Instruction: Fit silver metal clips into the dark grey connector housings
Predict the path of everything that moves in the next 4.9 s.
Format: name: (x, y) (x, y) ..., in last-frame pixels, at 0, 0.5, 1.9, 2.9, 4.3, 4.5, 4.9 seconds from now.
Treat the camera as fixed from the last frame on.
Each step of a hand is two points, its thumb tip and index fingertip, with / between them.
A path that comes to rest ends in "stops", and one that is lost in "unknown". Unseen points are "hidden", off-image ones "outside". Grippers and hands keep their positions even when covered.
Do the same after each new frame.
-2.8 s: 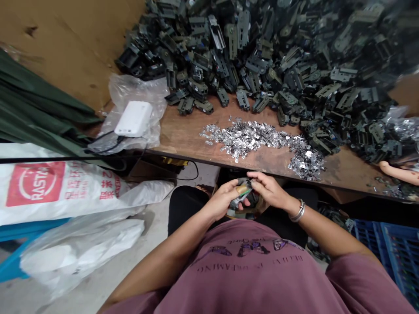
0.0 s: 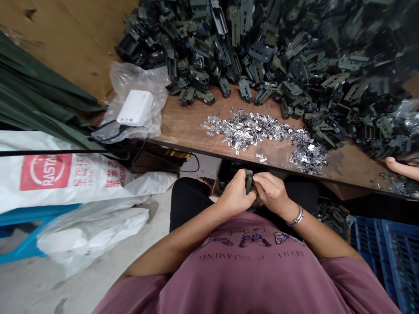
dark grey connector housing: (249, 181) (239, 177) hidden hidden hidden hidden hidden
dark grey connector housing: hidden hidden (298, 150) (255, 177) (257, 181) (254, 181) (251, 185)
left hand: (253, 192)/(247, 183) (248, 178)/(241, 184) (270, 180)/(270, 179) (267, 182)/(259, 180) (268, 191)/(263, 177) (265, 191)/(258, 179) (263, 195)/(258, 183)
right hand: (256, 182)/(249, 181) (261, 188)/(258, 184) (307, 154)/(302, 155) (285, 156)/(284, 158) (275, 180)/(270, 185) (275, 184)/(268, 185) (269, 188)/(260, 188)

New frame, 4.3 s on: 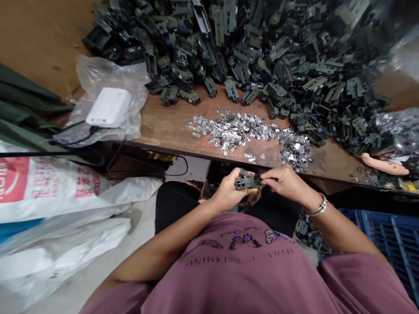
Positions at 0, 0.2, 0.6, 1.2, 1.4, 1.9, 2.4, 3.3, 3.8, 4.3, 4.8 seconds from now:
dark grey connector housing: (245, 181) (242, 181) (240, 185) (236, 182) (234, 185) (235, 189) (233, 183) (236, 178) (237, 184) hidden hidden
silver metal clip: (263, 156) (263, 156) (263, 156) (263, 156) (263, 156) (263, 156) (253, 162) (241, 176) hidden hidden hidden
left hand: (257, 190)/(251, 177) (253, 191)/(246, 179) (251, 195)/(246, 183) (248, 191)/(238, 179) (245, 194)/(237, 181) (243, 184)/(245, 178) (241, 177)/(239, 171) (244, 187)/(238, 178) (248, 190)/(238, 186) unknown
right hand: (263, 179)/(259, 184) (263, 183)/(256, 184) (257, 188)/(248, 189) (249, 179)/(247, 177) (249, 182)/(245, 179) (251, 176)/(245, 173) (253, 166)/(258, 169) (244, 178)/(239, 179) (251, 185)/(246, 178) (275, 180)/(274, 176) (318, 147)/(327, 139)

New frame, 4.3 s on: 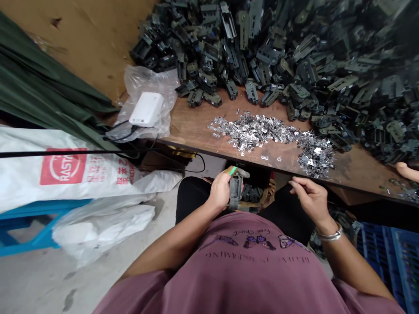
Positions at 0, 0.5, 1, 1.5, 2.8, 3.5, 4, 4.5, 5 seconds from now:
dark grey connector housing: hidden hidden (344, 142) (262, 174) (253, 183) (246, 188) (248, 179) (249, 182) (239, 179)
silver metal clip: (264, 157) (264, 157) (264, 157) (264, 157) (264, 157) (263, 156) (253, 174) hidden hidden
right hand: (293, 184)/(292, 179) (342, 152)/(354, 143) (342, 146)/(341, 142) (283, 159)/(282, 158) (265, 179)/(263, 176) (266, 157)/(267, 161) (253, 178)/(250, 178) (254, 182)/(247, 182) (261, 185)/(258, 178)

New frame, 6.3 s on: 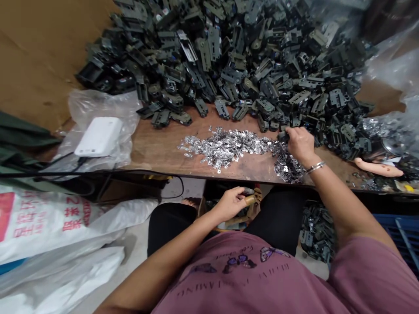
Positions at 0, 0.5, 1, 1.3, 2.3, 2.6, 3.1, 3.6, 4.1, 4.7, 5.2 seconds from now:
dark grey connector housing: (284, 136) (234, 190) (224, 191) (227, 189) (236, 200) (233, 201) (233, 208) (223, 207) (226, 205) (233, 206) (233, 197)
silver metal clip: hidden hidden hidden hidden hidden hidden hidden hidden (248, 162) (258, 171) (238, 193)
left hand: (252, 199)/(251, 195) (245, 191)/(240, 190) (237, 194)/(229, 191) (240, 193)/(232, 190) (248, 210)/(240, 197) (244, 210)/(235, 195) (231, 214)/(235, 198) (230, 196)/(230, 192) (234, 194)/(232, 192) (240, 199)/(238, 192) (244, 205)/(239, 195)
right hand: (290, 140)/(284, 134) (264, 158)/(259, 156) (259, 167)/(259, 171) (259, 169)/(257, 170) (254, 202)/(246, 205) (252, 192)/(250, 188) (243, 196)/(237, 188) (242, 161)/(241, 161) (251, 165)/(248, 162) (256, 174)/(259, 178) (240, 197)/(238, 196)

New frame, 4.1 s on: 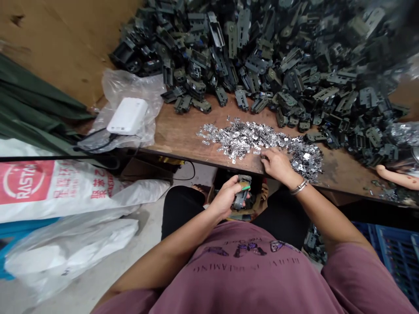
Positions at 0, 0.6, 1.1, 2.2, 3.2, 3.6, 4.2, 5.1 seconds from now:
dark grey connector housing: (240, 194) (247, 196) (248, 187) (224, 197) hidden hidden hidden hidden
dark grey connector housing: hidden hidden hidden hidden (286, 105) (258, 152) (246, 174) (255, 177)
silver metal clip: (263, 156) (273, 166) (254, 185) hidden hidden hidden hidden hidden
left hand: (249, 185)/(246, 183) (254, 191)/(252, 184) (258, 196)/(254, 186) (221, 176)/(230, 189) (257, 189)/(251, 193) (236, 157)/(248, 176) (255, 177)/(249, 176) (268, 186)/(260, 175)
right hand: (265, 159)/(263, 156) (272, 169)/(274, 173) (255, 188)/(253, 188) (262, 193)/(258, 190) (284, 110)/(294, 96) (265, 155)/(263, 140) (277, 154)/(274, 159) (271, 176)/(267, 179)

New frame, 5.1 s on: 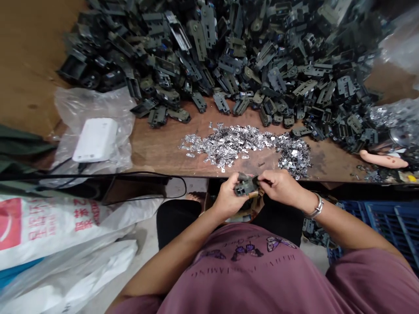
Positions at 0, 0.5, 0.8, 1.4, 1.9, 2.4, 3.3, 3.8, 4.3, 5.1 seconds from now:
dark grey connector housing: (245, 185) (237, 193) (236, 196) (233, 200) (235, 200) (228, 200) (232, 191) (233, 195) hidden hidden
left hand: (259, 193)/(250, 182) (251, 202)/(245, 188) (249, 205)/(242, 190) (245, 209)/(236, 196) (235, 208)/(239, 192) (234, 192)/(233, 188) (243, 199)/(237, 191) (243, 202)/(232, 198) unknown
right hand: (261, 181)/(257, 185) (257, 194)/(246, 197) (252, 194)/(247, 197) (252, 194)/(249, 189) (244, 194)/(239, 184) (268, 167)/(264, 168) (239, 191)/(237, 194) (242, 195)/(235, 192) (252, 190)/(248, 189) (266, 122)/(273, 113)

